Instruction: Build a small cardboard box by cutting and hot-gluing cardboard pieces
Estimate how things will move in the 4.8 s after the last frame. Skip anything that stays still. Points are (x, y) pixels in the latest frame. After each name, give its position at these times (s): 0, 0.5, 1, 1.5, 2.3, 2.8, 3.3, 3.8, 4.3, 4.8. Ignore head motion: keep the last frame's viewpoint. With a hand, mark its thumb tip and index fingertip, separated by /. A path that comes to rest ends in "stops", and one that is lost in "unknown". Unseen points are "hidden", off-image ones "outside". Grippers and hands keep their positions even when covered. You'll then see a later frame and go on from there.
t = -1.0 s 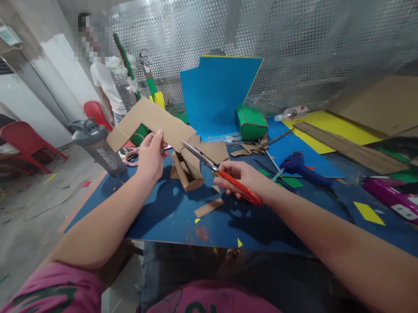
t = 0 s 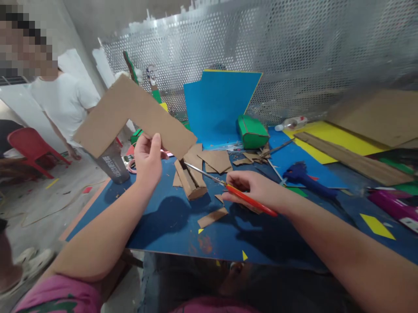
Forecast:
L-shaped brown cardboard piece: (129, 104) (138, 117) (134, 117) (150, 117) (152, 122) (154, 121) (152, 122) (154, 126) stops
left hand: (162, 130)/(158, 144) (164, 130)/(158, 144) (162, 131)/(156, 145) (176, 137)/(168, 152) (181, 140)/(174, 152) (181, 140)/(174, 152) (173, 135)/(169, 144) (168, 134)/(166, 141) stops
right hand: (215, 202)/(235, 193) (212, 197)/(229, 189) (212, 197)/(231, 189) (210, 195)/(230, 189) (208, 194)/(231, 191) (209, 193)/(230, 192) (211, 192)/(235, 191) (212, 195)/(237, 192) (215, 194)/(238, 192) (212, 196)/(239, 191)

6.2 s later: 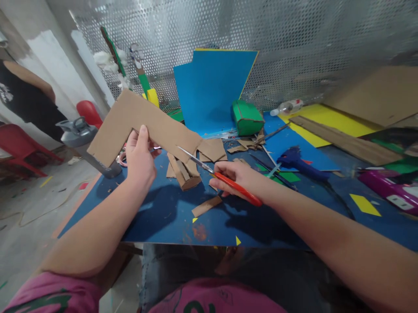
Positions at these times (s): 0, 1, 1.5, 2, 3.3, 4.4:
L-shaped brown cardboard piece: (134, 113) (121, 108) (129, 110) (135, 112) (143, 117) (142, 115)
left hand: (142, 116)/(143, 129) (132, 108)/(134, 126) (141, 116)/(143, 128) (150, 115)/(147, 129) (164, 125)/(161, 135) (141, 119)/(148, 143)

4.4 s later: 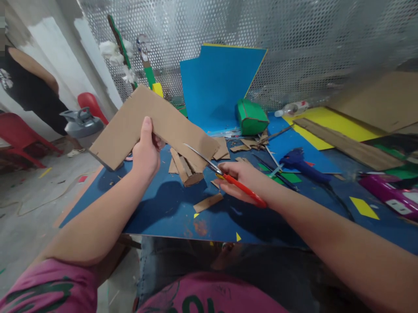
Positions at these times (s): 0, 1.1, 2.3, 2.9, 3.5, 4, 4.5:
L-shaped brown cardboard piece: (148, 108) (149, 107) (150, 112) (158, 116) (158, 113) (157, 112) hidden
left hand: (146, 111)/(153, 137) (152, 111)/(157, 136) (149, 109)/(155, 135) (160, 113)/(164, 141) (161, 115)/(165, 140) (157, 117)/(163, 145) unknown
right hand: (210, 187)/(227, 182) (207, 186)/(219, 182) (208, 186)/(219, 183) (208, 187)/(220, 185) (217, 188)/(222, 185) (214, 187)/(212, 185) (207, 188)/(211, 183)

